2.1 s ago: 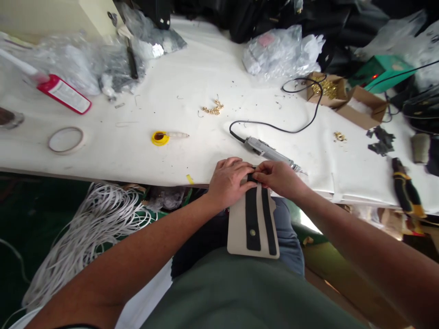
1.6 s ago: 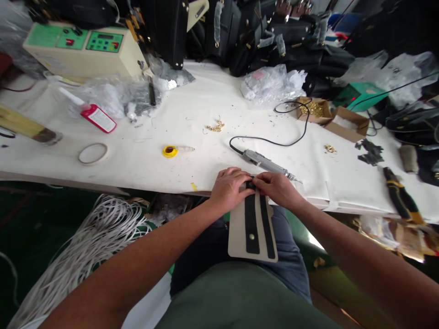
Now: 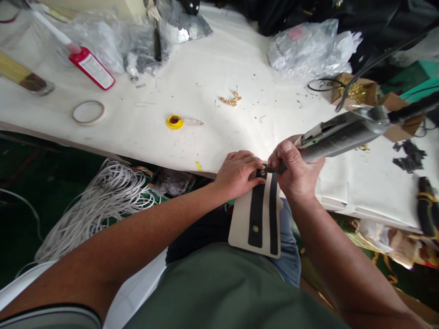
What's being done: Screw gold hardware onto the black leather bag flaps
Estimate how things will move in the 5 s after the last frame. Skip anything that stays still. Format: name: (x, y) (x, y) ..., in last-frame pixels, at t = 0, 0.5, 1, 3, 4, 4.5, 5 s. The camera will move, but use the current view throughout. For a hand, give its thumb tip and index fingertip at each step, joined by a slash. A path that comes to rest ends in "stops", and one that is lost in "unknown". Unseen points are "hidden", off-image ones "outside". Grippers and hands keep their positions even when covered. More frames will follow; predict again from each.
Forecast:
black leather bag flap with handle and beige striped back: (256, 213) (255, 213) (256, 212) (255, 212) (256, 209) (237, 201) (254, 202)
gray electric screwdriver: (329, 140) (327, 142) (328, 142) (311, 136) (316, 162) stops
left hand: (263, 181)/(263, 170) (263, 181)/(264, 170) (262, 181)/(264, 171) (261, 180)/(263, 170) (260, 180)/(254, 175) (227, 188)/(234, 181) (251, 214)/(259, 200)
right hand: (282, 142)/(284, 158) (280, 145)/(284, 162) (277, 147)/(283, 164) (271, 146)/(272, 161) (276, 211)/(268, 201) (225, 252)/(215, 237) (261, 201)/(263, 193)

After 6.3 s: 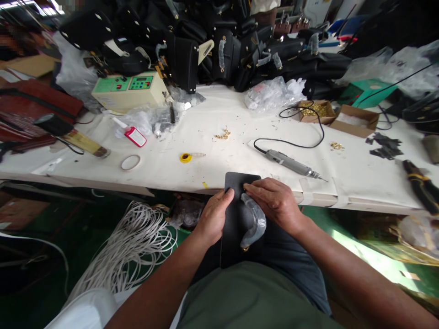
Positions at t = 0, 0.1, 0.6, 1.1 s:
black leather bag flap with handle and beige striped back: (243, 219) (243, 219) (245, 215) (240, 200)
left hand: (235, 189)/(243, 187) (235, 188)/(242, 186) (233, 183)/(236, 182) (235, 199)/(239, 196)
right hand: (251, 194)/(243, 186) (253, 195)/(247, 183) (261, 193)/(264, 178) (264, 184)/(266, 177)

